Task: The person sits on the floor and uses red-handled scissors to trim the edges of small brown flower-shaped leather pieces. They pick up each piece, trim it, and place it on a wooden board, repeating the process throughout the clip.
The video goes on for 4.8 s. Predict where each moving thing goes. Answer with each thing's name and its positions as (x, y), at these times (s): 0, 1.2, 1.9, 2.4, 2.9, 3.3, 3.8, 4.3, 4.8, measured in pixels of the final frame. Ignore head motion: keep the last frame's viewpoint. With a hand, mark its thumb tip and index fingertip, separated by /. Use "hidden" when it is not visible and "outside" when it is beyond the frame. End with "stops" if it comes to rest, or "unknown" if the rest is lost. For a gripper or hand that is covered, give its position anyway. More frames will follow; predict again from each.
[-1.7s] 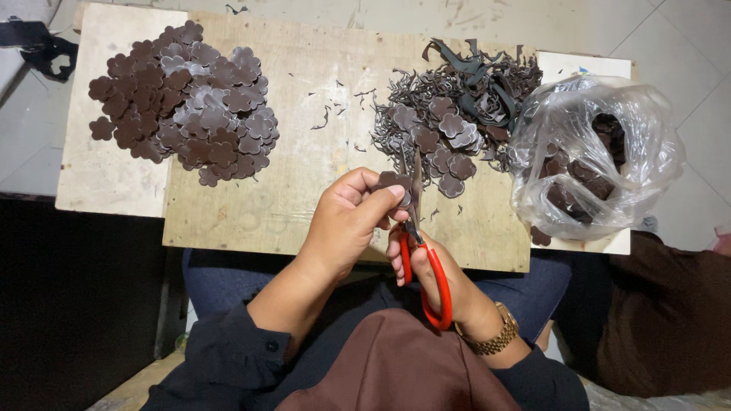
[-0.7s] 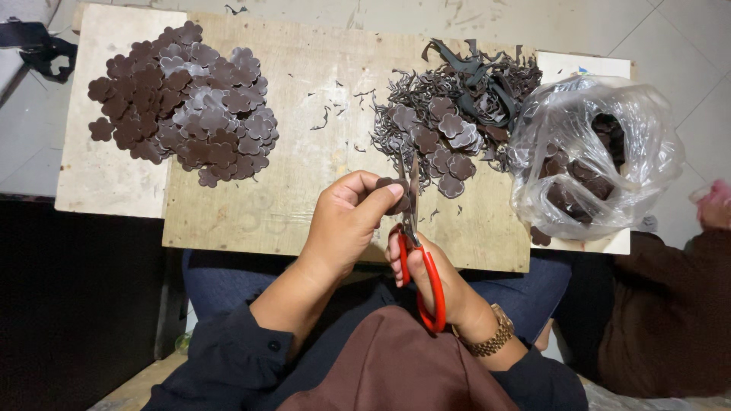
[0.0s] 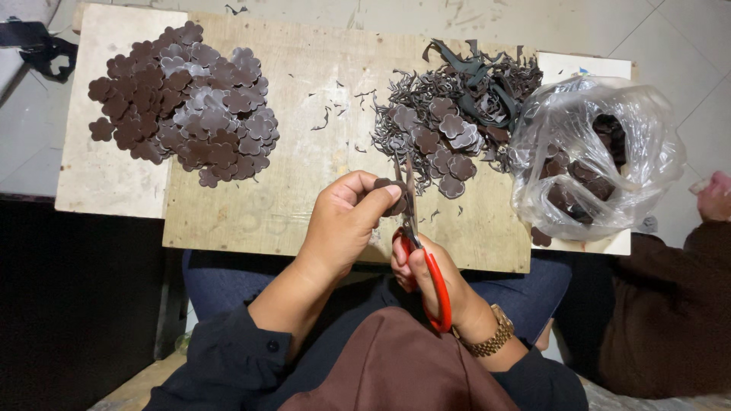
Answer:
brown flower-shaped leather piece: (391, 195) (376, 189) (378, 189) (377, 189) (380, 193) (377, 193) (379, 192) stops
left hand: (392, 191)/(393, 194) (383, 188)/(385, 189) (389, 199)/(382, 190) (385, 198)/(380, 187) (388, 201)/(379, 184) (387, 203)/(377, 183) (383, 199)/(370, 178) (386, 201)/(372, 180) (386, 197)/(379, 187)
right hand: (416, 253)/(402, 266) (414, 254)/(404, 272) (416, 262)/(400, 271) (414, 257)/(404, 272) (416, 270)/(396, 271) (417, 265)/(404, 273) (417, 264)/(406, 275) (416, 265)/(399, 272) (412, 261)/(396, 269)

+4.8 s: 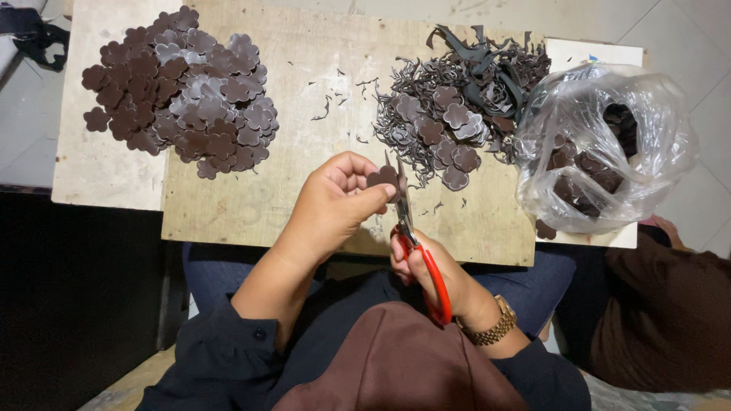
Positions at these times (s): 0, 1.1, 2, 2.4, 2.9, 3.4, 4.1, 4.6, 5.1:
brown flower-shaped leather piece: (384, 182) (393, 197) (402, 202) (403, 201) (403, 198) (399, 196) (386, 197) (377, 194) (370, 199)
left hand: (387, 189)/(380, 179) (390, 196)/(390, 191) (400, 199)/(398, 200) (397, 196)/(396, 202) (400, 193)/(398, 197) (396, 192)/(396, 189) (383, 189)/(385, 193) (374, 190)/(374, 192) (375, 199)/(374, 204)
right hand: (413, 254)/(397, 261) (421, 267)/(386, 264) (416, 252)/(392, 250) (427, 263)/(386, 253) (416, 248)/(395, 252) (418, 249)/(401, 259) (411, 254)/(398, 266) (410, 257)/(397, 271) (412, 265)/(396, 275)

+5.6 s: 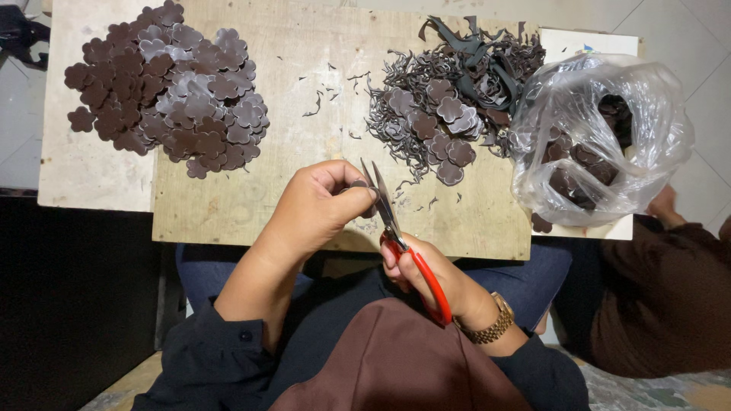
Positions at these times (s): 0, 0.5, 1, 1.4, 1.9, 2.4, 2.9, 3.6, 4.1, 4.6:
red-handled scissors: (400, 242) (401, 237) (401, 241) (399, 235) (400, 187) (405, 196) (432, 184) (444, 147) (443, 137) (446, 136)
brown flower-shaped leather piece: (364, 192) (364, 186) (361, 187) (354, 181) (292, 170) (280, 169) (273, 165) stops
left hand: (370, 193)/(369, 199) (371, 185)/(374, 187) (372, 189)/(372, 194) (363, 179)/(363, 180) (285, 171)/(284, 163) (277, 166)/(267, 158) (359, 217)/(317, 159) (407, 163)/(364, 105) (408, 138)/(358, 84) (417, 147)/(387, 96)
right hand: (405, 258)/(393, 269) (405, 252)/(395, 267) (406, 255)/(393, 267) (381, 248)/(394, 247) (390, 208)/(418, 187) (397, 217)/(424, 195) (417, 192)/(445, 177) (423, 157)/(450, 152) (422, 150)/(453, 138) (427, 151)/(455, 142)

